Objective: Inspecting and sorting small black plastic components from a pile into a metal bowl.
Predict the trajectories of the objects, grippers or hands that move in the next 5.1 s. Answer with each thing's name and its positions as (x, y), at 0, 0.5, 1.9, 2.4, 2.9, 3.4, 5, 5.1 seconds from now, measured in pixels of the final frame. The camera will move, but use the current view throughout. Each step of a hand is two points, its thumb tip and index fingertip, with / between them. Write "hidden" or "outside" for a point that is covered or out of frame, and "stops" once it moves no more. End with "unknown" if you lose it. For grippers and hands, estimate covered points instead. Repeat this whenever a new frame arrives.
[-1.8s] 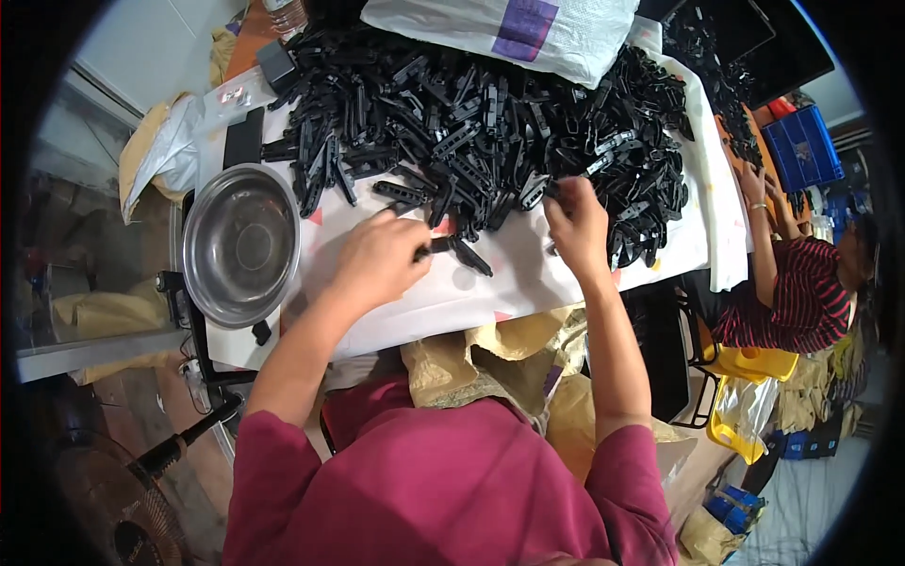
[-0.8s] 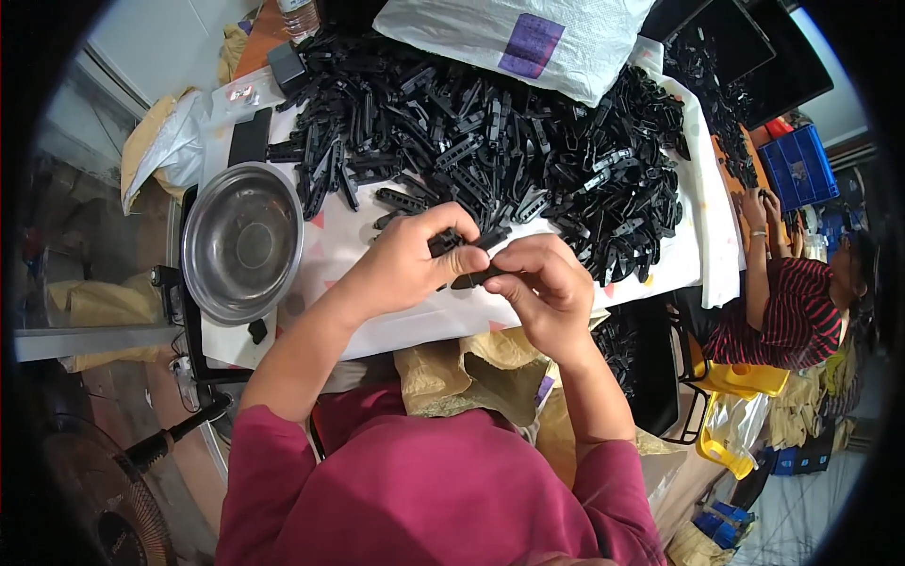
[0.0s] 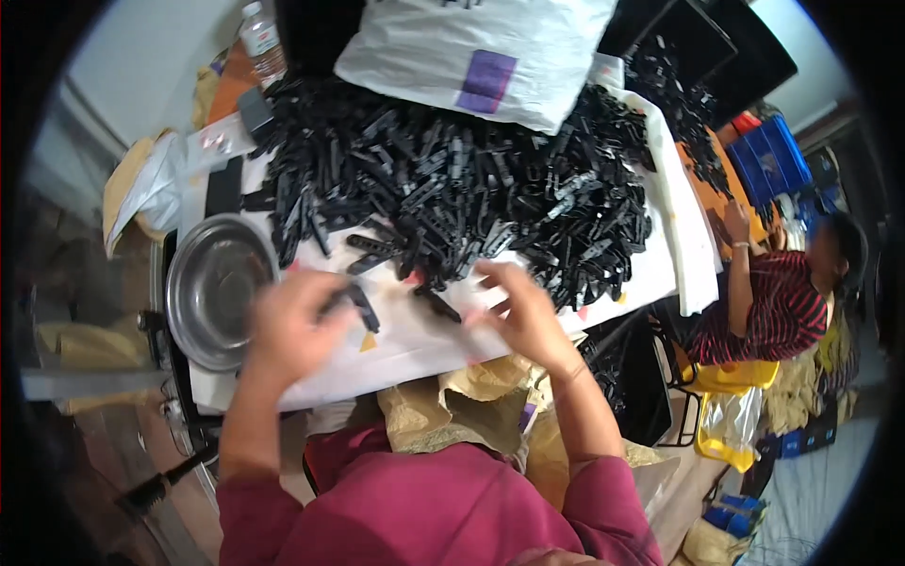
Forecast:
bunch of black plastic clips: (331, 301) (235, 293) stops
long black plastic clip: (440, 304) (440, 304) (440, 304) (455, 287) (483, 305) hidden hidden hidden
black plastic clips: (363, 307) (373, 303) (422, 323) (432, 292) (437, 304) (407, 309) (400, 325) (400, 325)
short black plastic lever: hidden hidden hidden (526, 260) (476, 322) hidden hidden hidden
short black plastic lever: hidden hidden hidden hidden hidden (507, 254) (451, 319) (450, 321)
left hand: (345, 312)/(337, 282) (358, 309)/(368, 300) (419, 328)/(427, 302) (445, 295)/(441, 291) (472, 314)/(464, 298) (423, 325)/(414, 285) (436, 340)/(421, 301) (435, 345)/(419, 304)
right hand: (473, 316)/(480, 274) (546, 257)/(555, 248) (483, 314)/(488, 291) (532, 268)/(532, 249) (476, 331)/(494, 315) (492, 271)/(511, 242) (457, 332)/(466, 304) (455, 332)/(464, 304)

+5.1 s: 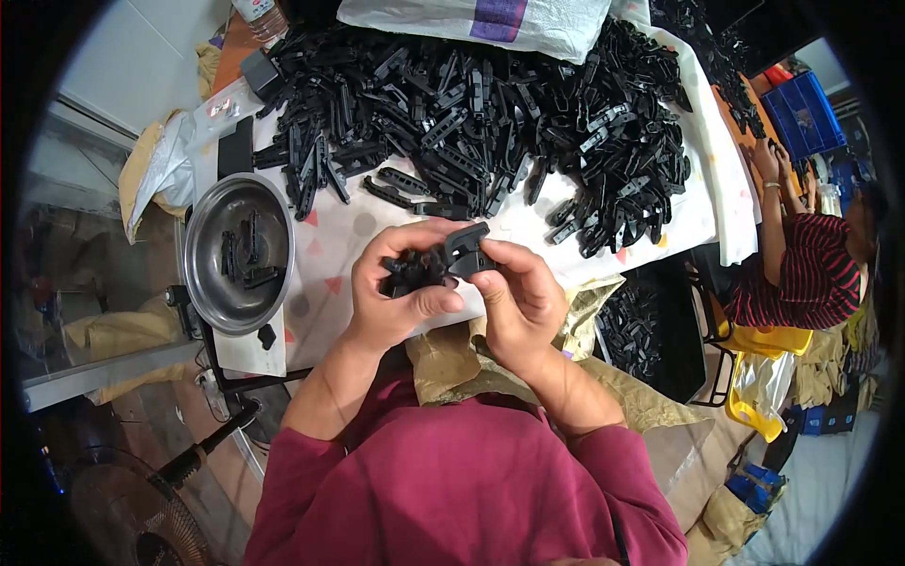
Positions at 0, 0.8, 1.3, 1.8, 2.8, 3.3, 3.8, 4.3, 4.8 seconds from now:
black plastic clips: (414, 269) (420, 262) (254, 217) hidden hidden hidden hidden hidden hidden
short black plastic lever: (471, 262) (450, 268) hidden hidden hidden hidden hidden hidden hidden
short black plastic lever: hidden hidden hidden (543, 169) (473, 268) hidden hidden hidden hidden
bunch of black plastic clips: hidden hidden hidden (419, 199) (459, 266) (447, 216) (393, 225) (424, 239) (451, 254)
short black plastic lever: hidden hidden hidden hidden (560, 218) (554, 215) (532, 234) (471, 260) (461, 262)
left hand: (454, 288)/(434, 245) (424, 279)/(425, 232) (276, 215)/(257, 197) (434, 219)/(419, 207) (460, 284)/(463, 250) (459, 222)/(444, 214) (394, 234)/(393, 218) (439, 235)/(441, 230) (466, 304)/(455, 240)
right hand: (477, 274)/(485, 243) (444, 292)/(467, 248) (558, 176)/(554, 162) (549, 186)/(554, 173) (485, 281)/(490, 239) (560, 236)/(559, 213) (540, 230)/(546, 228) (491, 265)/(489, 245) (481, 270)/(486, 258)

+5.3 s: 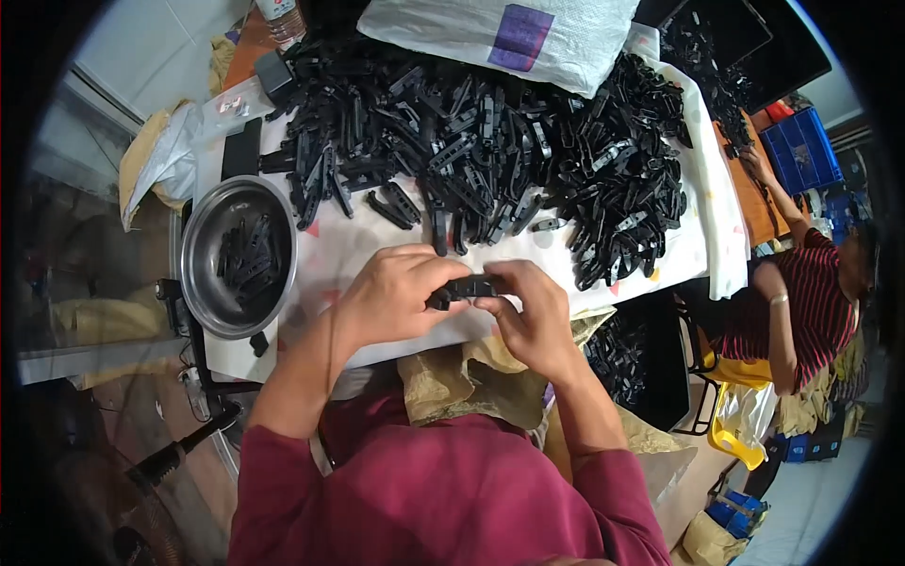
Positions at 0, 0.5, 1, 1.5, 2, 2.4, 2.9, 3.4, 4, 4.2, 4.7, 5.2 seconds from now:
bunch of black plastic clips: (457, 290) (365, 230) (440, 212) (429, 239) (428, 286) (427, 295) (221, 252) hidden hidden hidden hidden hidden
short black plastic lever: hidden (545, 240) (520, 258) (478, 275) (477, 305) (475, 308) hidden hidden hidden hidden hidden hidden
black plastic clips: hidden hidden hidden hidden (397, 215) (397, 215) (397, 215) (399, 222) (481, 266) (489, 274) (473, 292) (408, 218)
short black plastic lever: hidden hidden hidden hidden hidden hidden hidden (551, 233) (467, 287) (475, 290) (480, 291) hidden
left hand: (463, 310)/(463, 273) (390, 234)/(387, 218) (451, 220)/(429, 198) (469, 245)/(461, 217) (449, 314)/(457, 267) (450, 323)/(444, 272) (237, 245)/(201, 225) (387, 222)/(387, 213) (472, 255)/(484, 252) (484, 274)/(485, 260) (458, 309)/(473, 270) (404, 219)/(407, 205)
right hand: (482, 302)/(492, 269) (547, 249)/(554, 234) (535, 263)/(538, 252) (487, 295)/(498, 266) (481, 320)/(500, 294) (469, 319)/(503, 283) (568, 230)/(565, 208) (543, 239)/(556, 220) (485, 303)/(493, 281) (486, 300)/(496, 286) (474, 306)/(489, 266) (545, 242)/(536, 225)

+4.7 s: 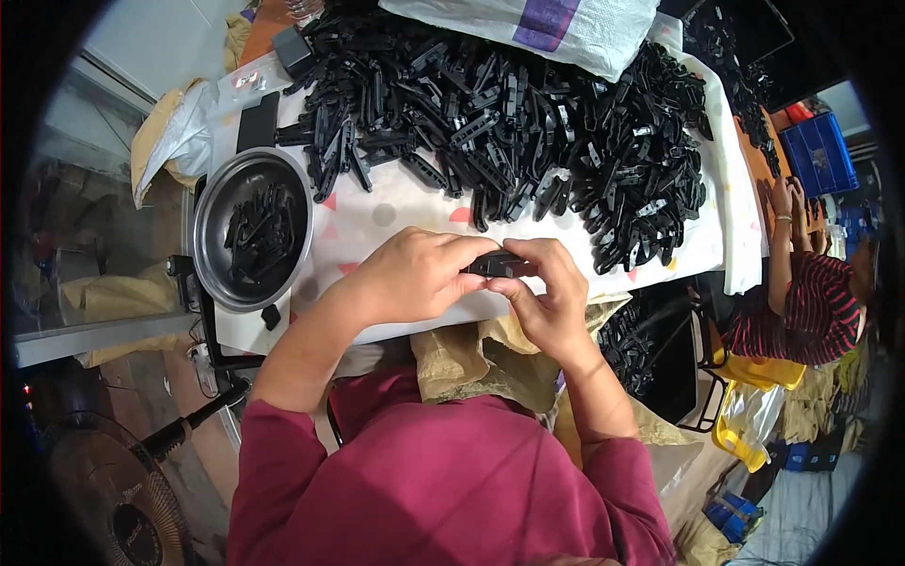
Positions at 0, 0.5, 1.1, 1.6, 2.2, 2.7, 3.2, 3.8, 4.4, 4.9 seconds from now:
black plastic clips: (493, 263) (427, 189) (444, 207) (459, 205) (399, 190) (414, 225) (458, 242) (473, 219) (544, 220) (516, 240)
short black plastic lever: hidden hidden (563, 198) (572, 182) (435, 237) (441, 243) (481, 243) hidden hidden hidden
long black plastic clip: hidden hidden (552, 225) (552, 225) (552, 225) (552, 225) (552, 225) (552, 225) (559, 228) (550, 246)
short black plastic lever: hidden hidden hidden hidden hidden hidden hidden hidden (597, 237) (543, 268)
left hand: (475, 284)/(492, 244) (421, 193)/(423, 179) (445, 197)/(452, 201) (457, 187)/(465, 195) (397, 165)/(404, 171) (432, 205)/(443, 213) (469, 274)/(465, 222) (487, 235)/(484, 222) (563, 232)/(551, 211) (549, 244)/(539, 230)
right hand: (492, 281)/(508, 240) (562, 222)/(554, 204) (560, 206)/(572, 209) (583, 189)/(580, 182) (439, 247)/(451, 223) (470, 242)/(465, 230) (485, 257)/(492, 222) (606, 196)/(606, 179) (619, 233)/(612, 222) (555, 278)/(561, 259)

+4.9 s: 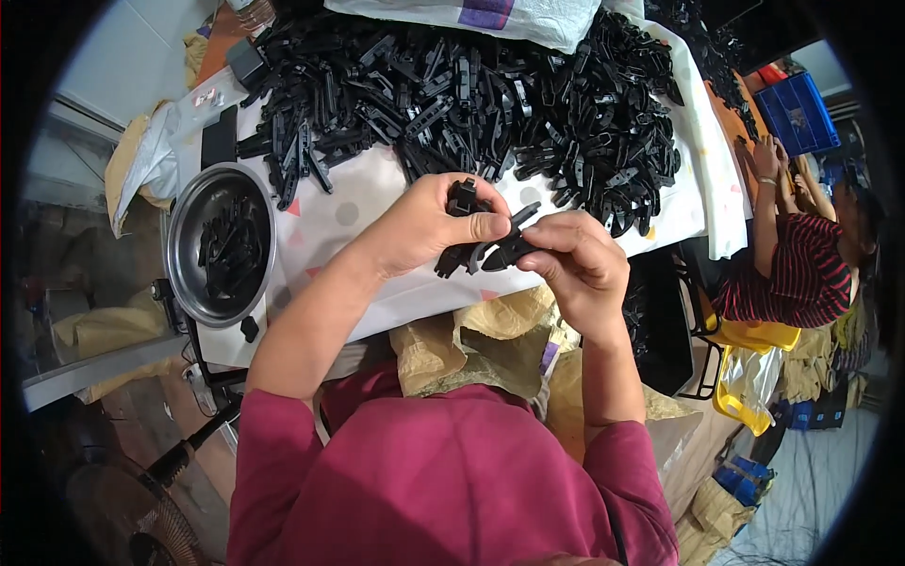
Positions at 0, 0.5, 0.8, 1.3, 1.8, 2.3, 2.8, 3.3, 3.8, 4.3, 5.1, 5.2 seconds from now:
black plastic clips: (467, 226) (498, 245) (491, 258) (231, 212) hidden hidden hidden hidden hidden hidden hidden hidden
long black plastic clip: (506, 229) (522, 231) (513, 253) hidden hidden hidden hidden hidden hidden hidden hidden hidden
short black plastic lever: hidden hidden hidden hidden (541, 208) (495, 214) (507, 210) (507, 219) (487, 237) hidden hidden hidden
black plastic clips: hidden hidden hidden hidden hidden (500, 187) (489, 177) (504, 196) (477, 224) (419, 185) (478, 169) (470, 169)
short black plastic lever: hidden hidden hidden hidden hidden hidden hidden hidden hidden (530, 171) (481, 260) (481, 260)
left hand: (509, 227)/(500, 213) (501, 273)/(500, 232) (488, 287)/(493, 243) (251, 212)/(222, 191) (483, 190)/(471, 180) (468, 191)/(487, 172) (450, 171)/(459, 176) (463, 204)/(476, 190) (478, 256)/(470, 208) (430, 170)/(435, 153) (488, 176)/(483, 169) (477, 173)/(472, 167)
right hand: (521, 261)/(525, 240) (516, 267)/(530, 245) (506, 278)/(519, 236) (545, 182)/(538, 168) (549, 216)/(554, 204) (504, 229)/(513, 206) (508, 235)/(520, 221) (529, 232)/(536, 212) (482, 255)/(515, 208) (535, 195)/(538, 170) (510, 202)/(513, 177) (509, 205)/(510, 182)

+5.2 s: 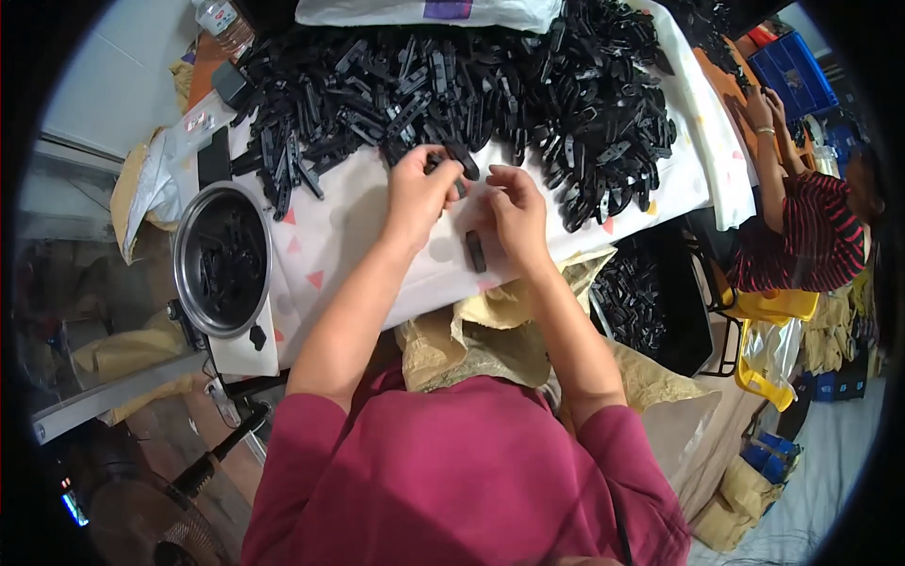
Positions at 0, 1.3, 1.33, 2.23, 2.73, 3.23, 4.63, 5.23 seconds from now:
black plastic clips: (452, 163) (434, 249) (433, 248) (479, 131) (462, 159) (439, 198) (244, 223) hidden
short black plastic lever: hidden hidden hidden hidden (521, 162) (492, 190) hidden hidden
left hand: (459, 167)/(455, 161) (451, 274)/(433, 227) (446, 269)/(430, 228) (497, 136)/(481, 120) (460, 181)/(438, 163) (459, 170)/(467, 170) (253, 245)/(239, 222) (416, 197)/(402, 208)
right hand: (497, 194)/(496, 172) (458, 264)/(482, 239) (452, 263)/(478, 231) (532, 155)/(518, 131) (517, 174)/(519, 152) (513, 201)/(504, 176) (517, 187)/(517, 156) (508, 191)/(512, 161)

